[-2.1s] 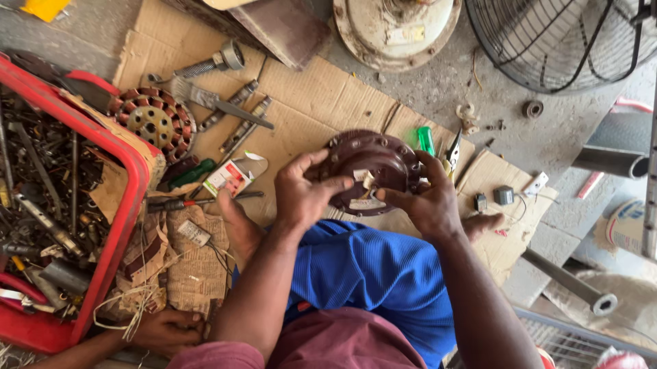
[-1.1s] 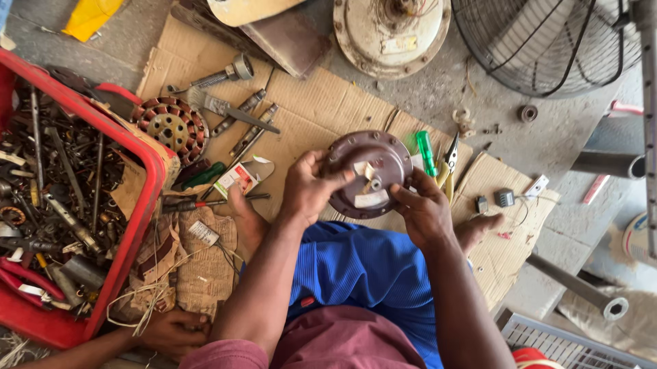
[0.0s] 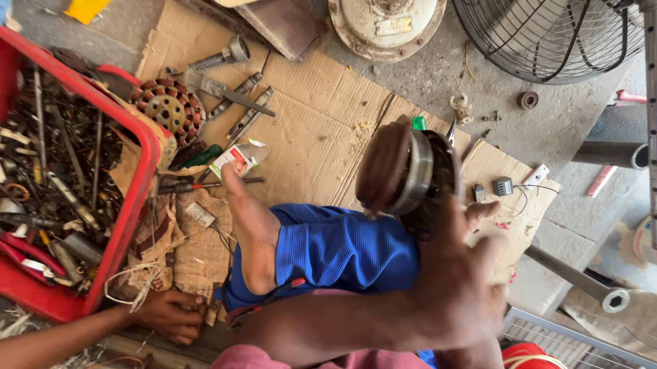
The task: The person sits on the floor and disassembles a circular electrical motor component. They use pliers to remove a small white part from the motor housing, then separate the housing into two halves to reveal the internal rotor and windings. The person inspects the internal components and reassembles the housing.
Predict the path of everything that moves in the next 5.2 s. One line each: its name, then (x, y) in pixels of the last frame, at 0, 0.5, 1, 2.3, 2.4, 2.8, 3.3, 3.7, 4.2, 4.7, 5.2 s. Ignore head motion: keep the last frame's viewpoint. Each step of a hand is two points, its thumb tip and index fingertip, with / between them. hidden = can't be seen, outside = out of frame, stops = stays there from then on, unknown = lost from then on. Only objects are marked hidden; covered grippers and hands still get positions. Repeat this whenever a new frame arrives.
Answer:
maroon round motor housing: (409, 176) (372, 160) (369, 164) (365, 165) (365, 166) (363, 166) (357, 172) (354, 167) (358, 152) (357, 152) (347, 154)
left hand: (513, 260)/(493, 213) (361, 154)/(348, 144) (372, 171)/(339, 145) (353, 164)/(332, 135) (354, 163)/(337, 143) (354, 162)/(328, 160) (349, 154)/(326, 141) (347, 160)/(321, 136) (348, 155)/(321, 128) (342, 152)/(323, 130) (343, 141)/(339, 154)
right hand: (420, 162)/(405, 154) (399, 165)/(407, 144) (383, 175)/(409, 147) (363, 196)/(416, 137) (364, 193)/(419, 140) (361, 199)/(413, 159) (382, 191)/(394, 165) (365, 161)/(368, 154) (383, 155)/(376, 151) (390, 140)/(387, 134) (368, 180)/(373, 158)

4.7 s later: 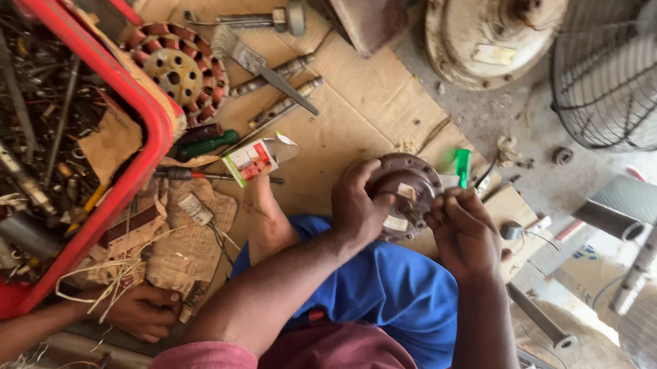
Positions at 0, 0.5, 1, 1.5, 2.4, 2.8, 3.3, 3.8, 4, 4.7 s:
maroon round motor housing: (402, 197) (391, 197) (381, 192) (393, 192) (409, 190) (397, 187) (384, 175) (372, 190) stops
yellow-handled pliers: (483, 179) (483, 179) (483, 179) (483, 179) (470, 200) (522, 208) (461, 212) (409, 193) (409, 194) (411, 217)
left hand: (389, 195)/(375, 163) (399, 185)/(385, 194) (374, 173)/(346, 167) (400, 217)/(382, 165) (415, 210)/(392, 160) (399, 205)/(382, 164) (370, 187)/(351, 171) (269, 325)/(265, 310) (170, 312)/(165, 300) outside
right hand: (450, 200)/(450, 194) (413, 236)/(423, 212) (408, 210)/(417, 195) (476, 212)/(483, 195) (466, 206)/(463, 212) (495, 232)/(504, 219) (458, 231)/(457, 226) (414, 210)/(406, 214) (412, 212)/(410, 221) (426, 235)/(430, 230)

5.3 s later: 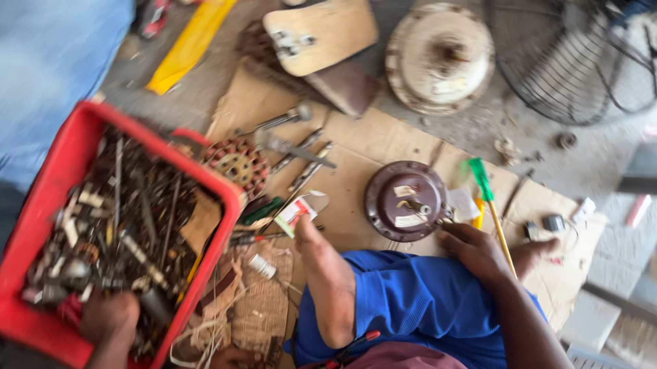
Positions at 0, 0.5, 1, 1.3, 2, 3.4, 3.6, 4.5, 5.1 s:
maroon round motor housing: (407, 201) (421, 201) (425, 200) (421, 202) (420, 189) (425, 181) (417, 185) (438, 194) (449, 196)
yellow-handled pliers: (449, 218) hidden hidden hidden hidden hidden (573, 255) stops
red-handled combination pliers: hidden hidden hidden hidden hidden (280, 83) (394, 149) (498, 242) (478, 230)
thin metal punch rod: hidden hidden hidden hidden (107, 213) (244, 130) (344, 196) (431, 204) (430, 198)
left hand: (122, 293)/(104, 282) (114, 280)/(92, 275) (117, 293)/(93, 290) (127, 268)/(107, 268) (111, 235)/(117, 244) (259, 113)/(260, 114) (379, 203)/(383, 179) (448, 205)/(437, 193) (449, 209)/(437, 189)
right hand: (445, 237)/(445, 229) (443, 225)/(445, 216) (441, 228)/(444, 216) (434, 232)/(437, 217) (440, 223)/(436, 214) (446, 209)/(452, 188) (479, 210)/(471, 199) (490, 229)/(474, 220) (457, 226)/(454, 219)

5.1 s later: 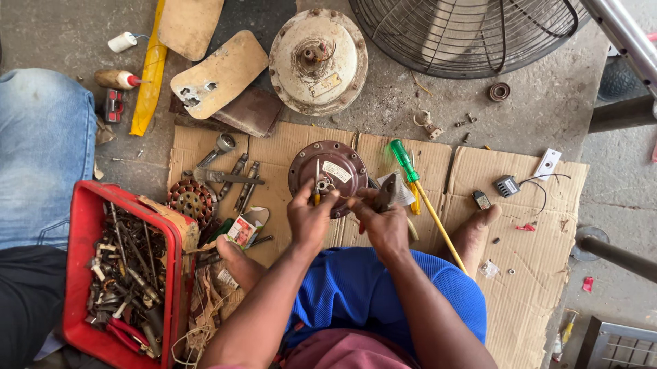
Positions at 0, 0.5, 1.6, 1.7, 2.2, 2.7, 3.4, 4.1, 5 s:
maroon round motor housing: (327, 178) (317, 172) (340, 184) stops
red-handled combination pliers: (382, 200) (344, 188) (395, 205) (396, 205) (375, 190) (404, 184) (408, 202) (403, 208) (382, 161)
thin metal punch rod: (316, 186) (310, 187) (321, 149) (316, 143) (317, 201) (349, 176) (339, 152) (348, 153) (350, 162)
left hand: (335, 190)/(327, 174) (310, 184)/(319, 177) (332, 160)/(333, 150) (332, 159)/(332, 146) (321, 181)/(320, 177) (346, 188)/(351, 181) (345, 161)/(347, 147) (346, 163)/(348, 147) (342, 166)/(348, 159)
right hand: (351, 203)/(356, 196) (321, 202)/(325, 169) (385, 225)/(387, 194) (386, 225)/(387, 197) (362, 201)/(364, 183) (396, 206)/(381, 191) (391, 209)/(394, 191) (394, 213)/(393, 187) (377, 215)/(380, 151)

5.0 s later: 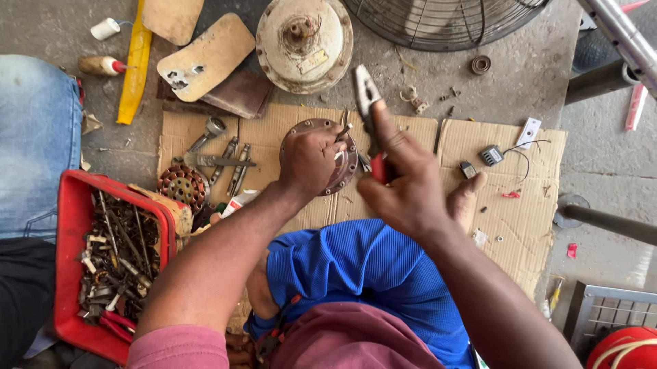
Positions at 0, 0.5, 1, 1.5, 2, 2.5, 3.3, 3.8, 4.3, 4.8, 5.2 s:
red-handled combination pliers: (372, 123) (371, 165) (405, 178) (400, 180) (589, 196) (411, 159) (405, 161) (401, 162) (359, 150) (383, 151) (412, 162)
thin metal punch rod: (343, 133) (340, 145) (333, 128) (337, 135) (341, 143) (333, 129) (331, 127) (335, 128) (335, 143) (323, 141) (325, 121)
left hand: (336, 138)/(341, 131) (345, 154)/(343, 143) (337, 139)/(339, 132) (340, 144)/(340, 136) (335, 148)/(344, 135) (338, 138)/(338, 132) (335, 137)/(336, 130) (334, 138)/(339, 132) (326, 142)/(342, 132) (331, 137)/(337, 132) (330, 129)/(332, 123)
right hand: (370, 180)/(369, 113) (387, 182)/(387, 153) (392, 220)/(412, 167) (389, 227)/(407, 171) (407, 196)/(418, 175) (382, 204)/(401, 188) (379, 208)/(399, 191) (377, 209)/(397, 191) (364, 195)/(374, 166) (366, 190)/(374, 156) (382, 208)/(399, 189)

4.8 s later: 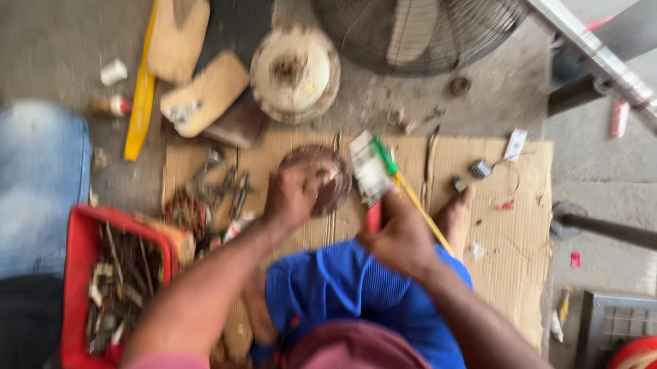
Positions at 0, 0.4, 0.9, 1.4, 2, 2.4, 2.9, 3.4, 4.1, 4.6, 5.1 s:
red-handled combination pliers: (370, 182) (402, 189) (400, 192) (399, 189) (363, 194) (562, 261) (401, 206) stops
thin metal punch rod: (315, 174) (316, 155) (319, 159) (320, 162) (337, 179) (339, 169) (305, 146) (306, 150) (314, 146) (326, 155) (331, 160)
left hand: (323, 170)/(328, 165) (321, 163)/(323, 157) (322, 169)/(323, 162) (323, 172)/(324, 168) (330, 183)/(342, 174) (335, 174)/(340, 163) (313, 150)/(314, 143) (316, 157)/(316, 151) (323, 154)/(326, 148) (329, 164)/(331, 156) (331, 167)/(333, 159)
right hand: (355, 220)/(362, 188) (376, 235)/(392, 216) (377, 239)/(394, 223) (374, 238)/(390, 219) (349, 241)/(370, 228) (426, 215)/(425, 214) (369, 239)/(387, 224) (369, 240)/(385, 227) (370, 243)/(384, 227) stops

